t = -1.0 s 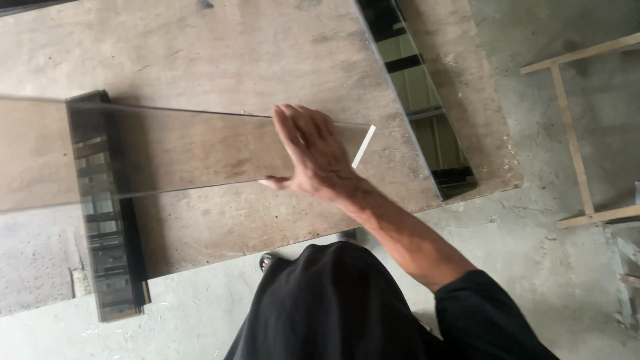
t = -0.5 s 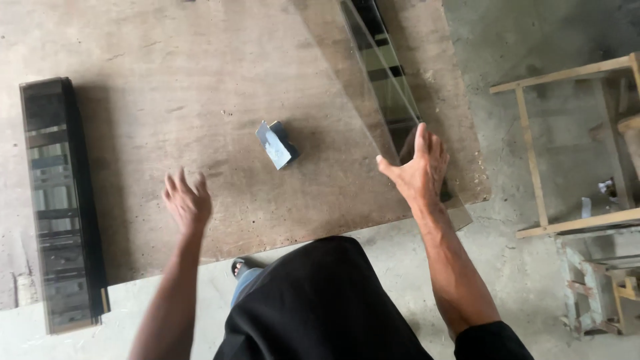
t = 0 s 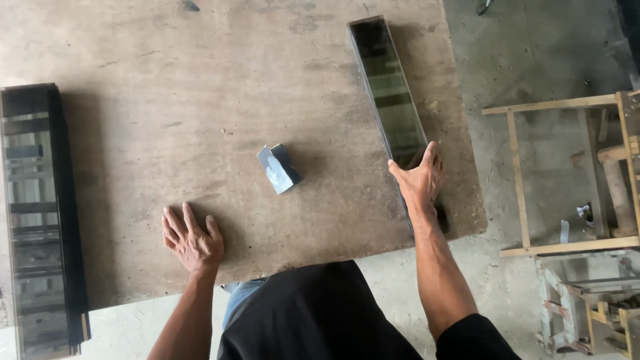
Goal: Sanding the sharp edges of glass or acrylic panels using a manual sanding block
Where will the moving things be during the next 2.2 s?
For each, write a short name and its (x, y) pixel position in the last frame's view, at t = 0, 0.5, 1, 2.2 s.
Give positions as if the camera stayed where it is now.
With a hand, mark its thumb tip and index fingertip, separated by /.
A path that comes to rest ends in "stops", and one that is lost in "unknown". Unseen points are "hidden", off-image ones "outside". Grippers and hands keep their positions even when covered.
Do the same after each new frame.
long tinted glass panel: (396, 120) (388, 94) (387, 81) (391, 126)
left hand: (211, 219)/(186, 205) (213, 220)/(187, 206) (213, 217)/(186, 205) (203, 305)/(190, 299)
right hand: (391, 165)/(433, 143) (364, 108)/(414, 79) (362, 78)/(404, 48) (290, 177)/(308, 158)

